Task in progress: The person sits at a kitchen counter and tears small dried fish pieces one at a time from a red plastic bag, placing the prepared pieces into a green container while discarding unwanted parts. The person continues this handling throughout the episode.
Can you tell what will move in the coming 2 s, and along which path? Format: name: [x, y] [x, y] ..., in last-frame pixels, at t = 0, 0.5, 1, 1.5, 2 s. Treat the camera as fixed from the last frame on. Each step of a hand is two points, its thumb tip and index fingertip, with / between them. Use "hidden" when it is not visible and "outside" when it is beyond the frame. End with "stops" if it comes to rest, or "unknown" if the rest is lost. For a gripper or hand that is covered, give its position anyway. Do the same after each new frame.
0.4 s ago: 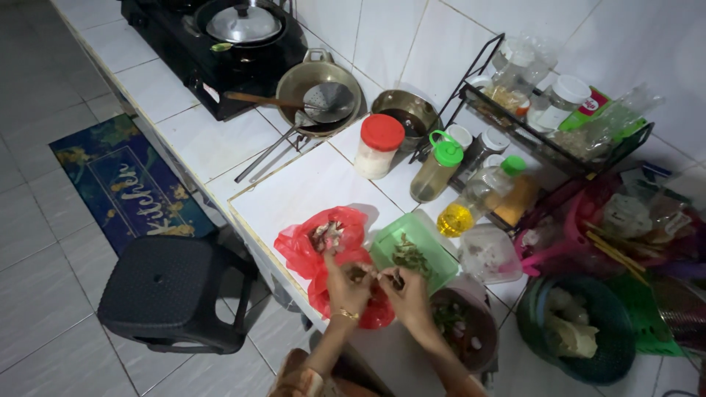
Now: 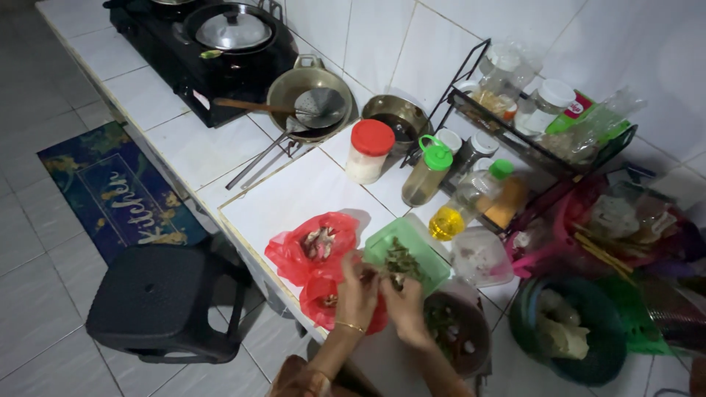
small dried fish piece: [382, 273] [398, 266] [420, 267] [423, 257] [408, 260]
left hand: [377, 276]/[359, 252] [395, 268]/[375, 239] [405, 253]/[387, 230] [419, 252]/[396, 227] [407, 246]/[379, 241]
right hand: [385, 278]/[382, 278] [399, 268]/[399, 266] [424, 266]/[419, 266] [421, 255]/[420, 257] [422, 258]/[418, 260]

